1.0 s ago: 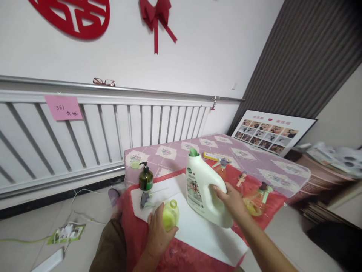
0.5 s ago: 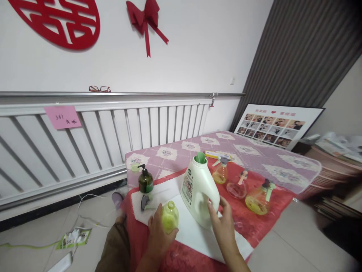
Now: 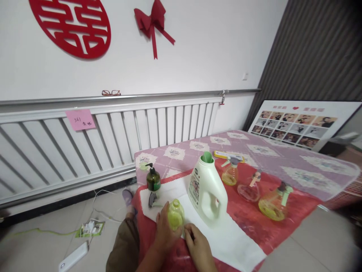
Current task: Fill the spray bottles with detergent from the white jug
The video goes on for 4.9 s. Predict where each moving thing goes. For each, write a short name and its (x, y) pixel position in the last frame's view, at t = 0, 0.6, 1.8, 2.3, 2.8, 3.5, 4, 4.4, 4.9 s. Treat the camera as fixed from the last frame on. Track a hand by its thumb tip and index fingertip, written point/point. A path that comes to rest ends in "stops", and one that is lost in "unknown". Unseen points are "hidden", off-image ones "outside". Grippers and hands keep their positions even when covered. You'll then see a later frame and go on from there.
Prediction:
gray trigger spray head: (152, 199) (151, 198) (144, 180) (171, 190) (177, 200) (174, 197) (175, 199) (178, 201) (177, 202)
left hand: (177, 226)/(168, 203) (151, 201)/(150, 193) (143, 181)/(147, 170) (166, 193)/(174, 184) (173, 201)/(181, 194) (175, 227)/(166, 207) (178, 219)/(172, 204) (179, 222)/(170, 203) (179, 222)/(173, 206)
right hand: (185, 227)/(183, 232) (185, 228)/(183, 232) (186, 230)/(183, 233) (186, 230)/(183, 234) (185, 230)/(183, 235) (184, 212)/(187, 204) (173, 205)/(176, 201) (175, 206)/(174, 199) (173, 208)/(173, 203)

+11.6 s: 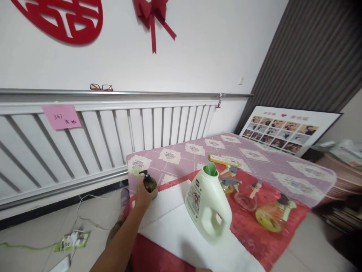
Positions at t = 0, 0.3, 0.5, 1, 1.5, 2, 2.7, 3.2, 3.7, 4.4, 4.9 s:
white detergent jug: (208, 205) (208, 205) (208, 205) (208, 205) (208, 205) (208, 205) (208, 205) (208, 205) (208, 205) (207, 203) (227, 217)
dark green bottle: (150, 187) (174, 222) (181, 242) (181, 244) (181, 242) (180, 243) (181, 242) (182, 240) (183, 238) (180, 240) (173, 235)
black pump head: (145, 175) (168, 206) (179, 228) (181, 230) (183, 231) (189, 231) (200, 220) (160, 194) (151, 211) stops
left hand: (155, 189)/(145, 176) (176, 231)/(166, 205) (181, 249)/(173, 223) (182, 247)/(175, 224) (180, 246)/(175, 223) (181, 248)/(175, 223) (182, 255)/(175, 224) (183, 258)/(173, 223) (184, 260)/(172, 224) (180, 258)/(168, 225) (177, 250)/(160, 222)

